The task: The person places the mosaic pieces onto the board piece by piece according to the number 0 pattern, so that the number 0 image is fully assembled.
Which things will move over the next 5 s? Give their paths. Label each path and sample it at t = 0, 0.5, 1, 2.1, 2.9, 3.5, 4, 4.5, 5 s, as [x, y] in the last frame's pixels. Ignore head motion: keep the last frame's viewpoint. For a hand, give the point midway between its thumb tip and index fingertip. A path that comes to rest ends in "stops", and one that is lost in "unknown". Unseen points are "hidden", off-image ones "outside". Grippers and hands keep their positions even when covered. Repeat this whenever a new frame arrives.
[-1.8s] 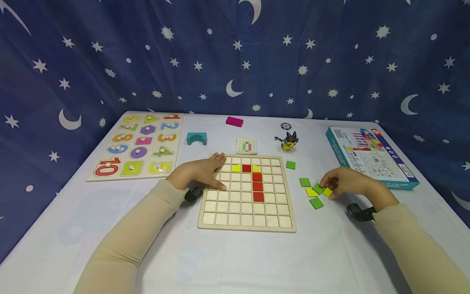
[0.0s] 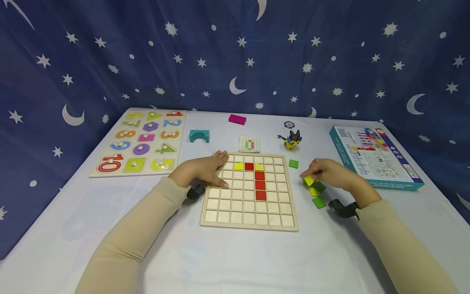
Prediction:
yellow quarter-circle tile: [309, 180] [297, 182] [271, 193] [260, 207] stops
green square tile: [319, 203] [319, 203] [319, 203] [319, 203] [319, 203] [319, 203] [317, 201] [314, 199] [308, 192]
right hand: [306, 177] [294, 178] [268, 188] [261, 203] [275, 190] [312, 198] [314, 205] [312, 202] [306, 190]

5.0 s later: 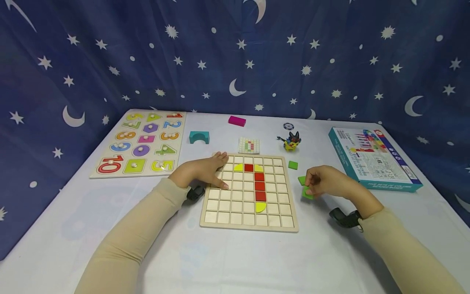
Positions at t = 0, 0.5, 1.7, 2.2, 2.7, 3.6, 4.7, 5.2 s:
green square tile: [307, 193] [286, 188] [249, 206] stops
right hand: [305, 191] [283, 186] [245, 202] [243, 205] [256, 195] [308, 187] [305, 192] [305, 192]

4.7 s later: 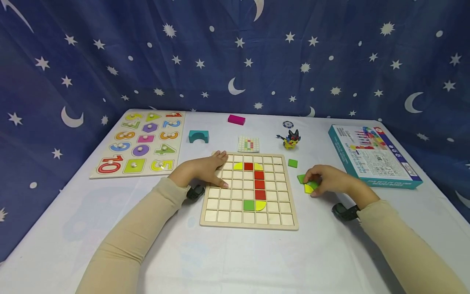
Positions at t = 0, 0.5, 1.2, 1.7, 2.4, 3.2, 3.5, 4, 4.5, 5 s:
yellow quarter-circle tile: [308, 189] [307, 189] [303, 178] [287, 177] [270, 180] [239, 200] [238, 204] stops
right hand: [305, 190] [305, 190] [298, 182] [284, 176] [266, 177] [236, 198] [234, 202] [233, 202] [255, 190] [289, 182]

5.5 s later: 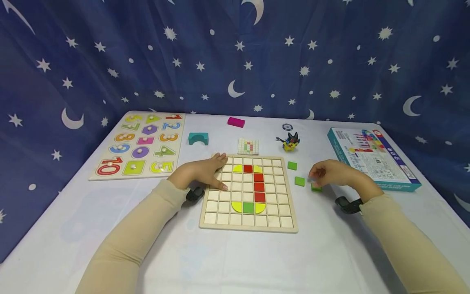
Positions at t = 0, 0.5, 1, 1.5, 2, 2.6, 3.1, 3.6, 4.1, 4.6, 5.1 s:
green square tile: [316, 187] [315, 187] [313, 186] [294, 176] [267, 172] [242, 175] [237, 177] stops
right hand: [311, 183] [312, 188] [310, 185] [292, 173] [266, 168] [240, 171] [233, 174] [243, 169] [278, 163] [291, 166] [289, 168]

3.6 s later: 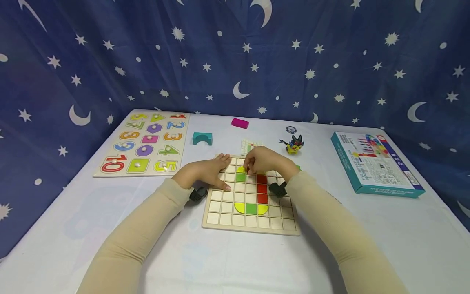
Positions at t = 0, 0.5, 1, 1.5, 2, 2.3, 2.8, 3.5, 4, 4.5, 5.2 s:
green square tile: [298, 167] [298, 167] [298, 167] [295, 169] [294, 169] [287, 168] [262, 172] [240, 186] stops
right hand: [247, 170] [282, 165] [294, 169] [293, 170] [294, 167] [286, 165] [261, 171] [238, 184] [249, 178] [289, 174] [297, 185]

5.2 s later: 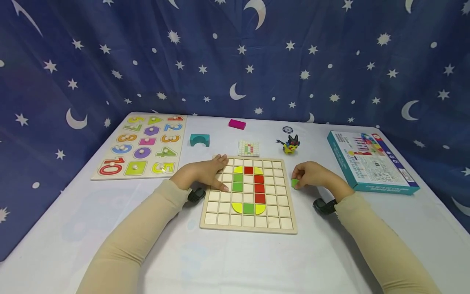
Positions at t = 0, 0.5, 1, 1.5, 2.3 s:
green square tile: [295, 183] [293, 181] [279, 181] [249, 189] hidden
right hand: [294, 184] [292, 178] [276, 176] [246, 185] unknown

